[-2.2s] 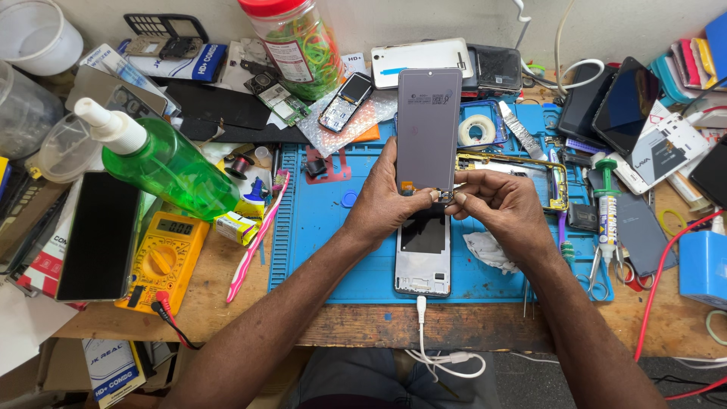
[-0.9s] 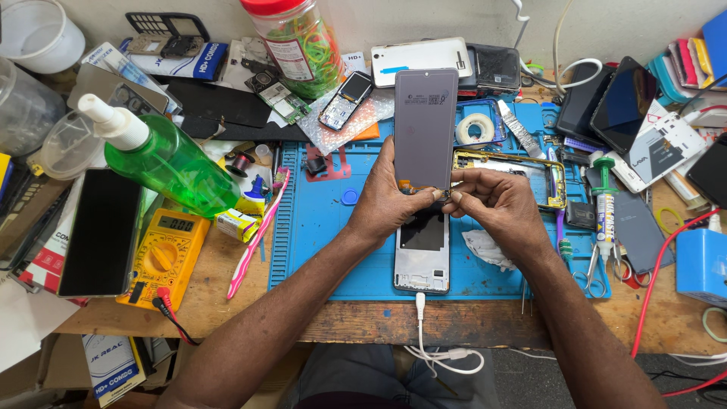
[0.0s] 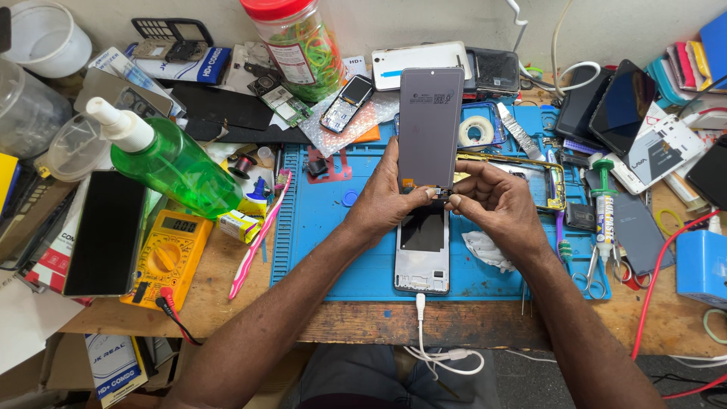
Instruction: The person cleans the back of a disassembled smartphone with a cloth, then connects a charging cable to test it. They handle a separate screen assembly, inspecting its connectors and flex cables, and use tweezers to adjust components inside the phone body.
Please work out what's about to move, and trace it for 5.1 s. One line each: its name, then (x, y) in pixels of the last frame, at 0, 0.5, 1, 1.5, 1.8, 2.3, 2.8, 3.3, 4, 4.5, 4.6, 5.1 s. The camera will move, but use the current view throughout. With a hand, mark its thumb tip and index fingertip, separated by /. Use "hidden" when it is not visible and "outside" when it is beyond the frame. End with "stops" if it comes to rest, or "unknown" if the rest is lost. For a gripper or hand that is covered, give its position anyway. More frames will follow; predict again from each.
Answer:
gray phone screen assembly: (429, 131) (432, 138) (426, 148) (398, 167) (398, 169) (389, 186) (399, 166) (448, 120) (445, 122) (436, 117) (436, 132) (446, 235)
left hand: (434, 193)/(422, 140) (433, 187)/(431, 144) (409, 158)/(418, 139) (373, 119)/(375, 112) (355, 110)/(377, 121) (382, 117)/(366, 129) (344, 90)/(374, 94) (416, 165)/(426, 153) (414, 162)/(425, 155) (426, 174)/(430, 163) (425, 180)/(433, 164) (444, 193)/(445, 187)
right hand: (454, 202)/(451, 169) (447, 198)/(447, 175) (447, 205)/(445, 186) (431, 221)/(426, 198) (434, 220)/(427, 200) (430, 232)/(419, 206) (443, 212)/(437, 190) (463, 183)/(461, 162) (465, 182)/(461, 163) (460, 185)/(469, 140) (476, 171)/(489, 127) (477, 165)/(465, 157)

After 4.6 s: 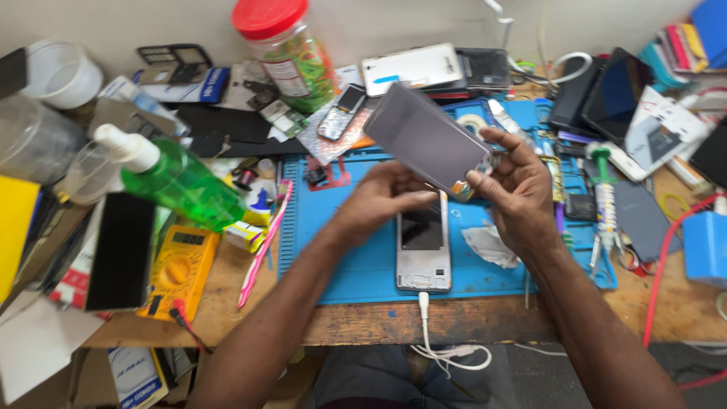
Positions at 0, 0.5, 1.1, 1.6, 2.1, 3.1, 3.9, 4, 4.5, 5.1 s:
gray phone screen assembly: (429, 140) (447, 241) (437, 234) stops
left hand: (422, 187)/(430, 170) (442, 200)/(443, 193) (433, 194)/(432, 189) stops
right hand: (472, 176)/(483, 131) (473, 170)/(461, 162) (458, 198)/(449, 194) stops

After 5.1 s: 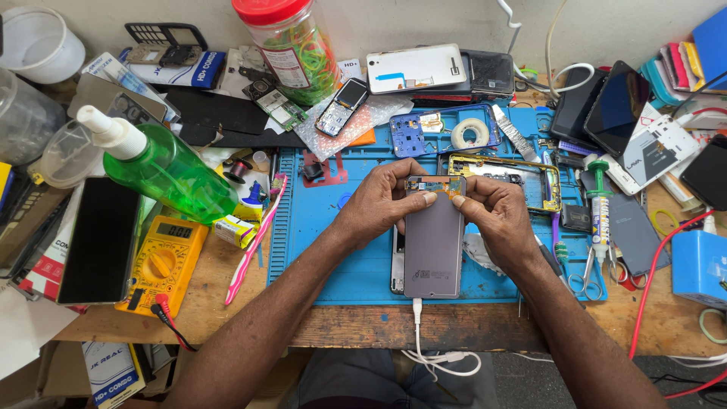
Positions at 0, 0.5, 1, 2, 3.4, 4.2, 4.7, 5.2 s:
gray phone screen assembly: (434, 237) (435, 238) (435, 238) (437, 238) (435, 235) (443, 227) (444, 227) (434, 226)
left hand: (434, 196)/(430, 191) (436, 197)/(436, 188) (435, 197)/(437, 188) (436, 198)/(437, 187) (436, 196)/(435, 186) (422, 186)/(431, 181) (416, 177)/(429, 181) (423, 165)/(441, 168)
right hand: (458, 201)/(447, 198) (462, 202)/(452, 197) (463, 201)/(453, 196) (463, 202)/(453, 198) (463, 200)/(453, 195) (473, 194)/(460, 188) (476, 192)/(462, 184) (472, 182)/(456, 179)

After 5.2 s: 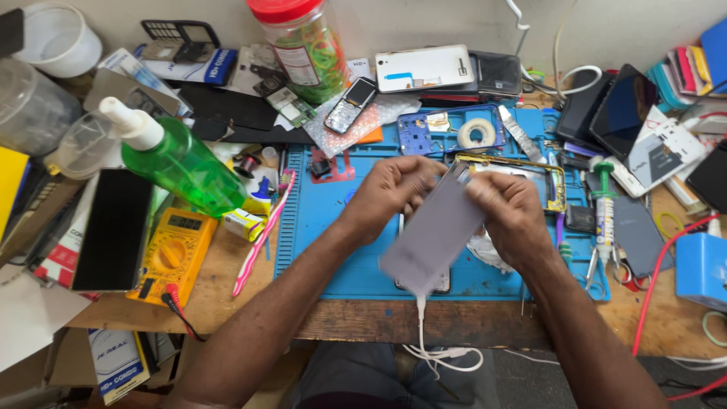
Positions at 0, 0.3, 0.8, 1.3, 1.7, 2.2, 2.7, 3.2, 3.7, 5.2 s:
gray phone screen assembly: (437, 229) (450, 142) (414, 151) stops
left hand: (428, 169)/(446, 173) (420, 161)/(440, 149) (403, 158)/(414, 147) (406, 160)/(413, 149) stops
right hand: (475, 188)/(459, 185) (469, 195)/(463, 172) (457, 202)/(444, 194) (452, 210)/(444, 187) (451, 210)/(443, 188) (451, 209)/(443, 188) (450, 210)/(443, 189) (450, 209)/(442, 190) (449, 208)/(440, 189) (451, 202)/(440, 186)

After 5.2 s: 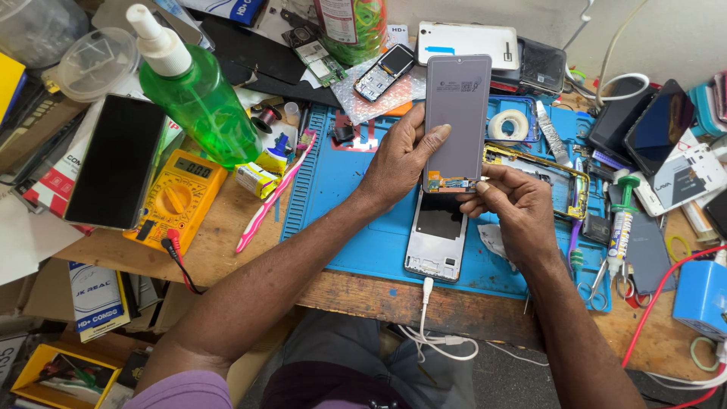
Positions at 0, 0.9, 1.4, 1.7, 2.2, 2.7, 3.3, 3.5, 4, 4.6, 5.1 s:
gray phone screen assembly: (456, 123) (477, 111) (477, 109) (474, 111) (449, 127) (439, 135) (451, 124) (462, 117) (482, 103) (476, 106) (485, 139)
left hand: (446, 128)/(451, 124) (455, 163)/(460, 153) (457, 158)/(456, 156) (455, 156)/(454, 157) (428, 99)/(427, 72) (402, 71)/(408, 80) (425, 102)/(425, 69) (439, 126)/(444, 97) (452, 170)/(464, 132) (444, 118)/(452, 138) (457, 145)/(463, 158)
right hand: (481, 185)/(471, 167) (485, 174)/(478, 162) (486, 171)/(476, 165) (483, 173)/(475, 166) (475, 182)/(466, 174) (469, 187)/(461, 179) (477, 178)/(469, 172) (484, 174)/(477, 165) (497, 165)/(491, 151) (491, 167)/(484, 151) (512, 163)/(499, 168)

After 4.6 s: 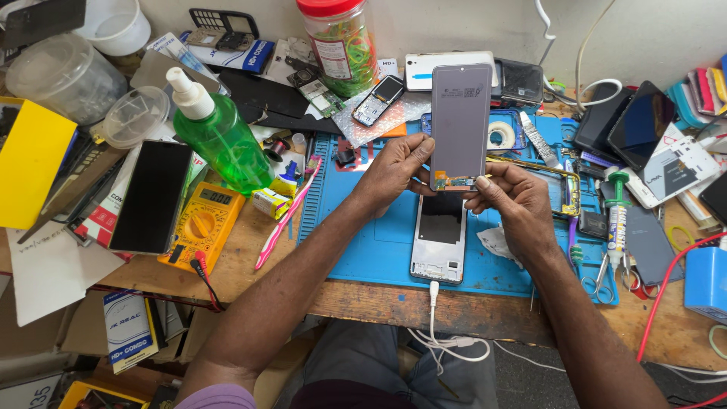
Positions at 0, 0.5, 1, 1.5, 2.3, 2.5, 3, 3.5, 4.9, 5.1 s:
gray phone screen assembly: (459, 128) (481, 154) (495, 168) (503, 187) (499, 187) (498, 190) (491, 140) outside (672, 295) (672, 295)
disassembled silver smartphone body: (440, 234) (440, 234) (440, 234) (440, 234) (440, 234) (440, 234) (440, 234) (440, 234) (465, 208) (452, 216)
white charging cable: (437, 342) (437, 342) (437, 342) (437, 342) (437, 342) (437, 342) (437, 342) (437, 342) (458, 349) (454, 343)
left hand: (432, 142)/(442, 159) (447, 164)/(454, 175) (453, 175)/(460, 187) (457, 188)/(460, 202) (455, 187)/(458, 200) (455, 192)/(459, 203) (456, 160)/(457, 169) (404, 116)/(416, 133) (422, 146)/(478, 157) (424, 153)/(476, 176)
right hand: (480, 181)/(473, 168) (499, 176)/(489, 181) (520, 161)/(508, 168) (545, 154)/(531, 162) (536, 156)/(523, 155) (546, 152)/(532, 147) (497, 169)/(496, 146) outside (434, 258)/(504, 208) (468, 262)/(510, 228)

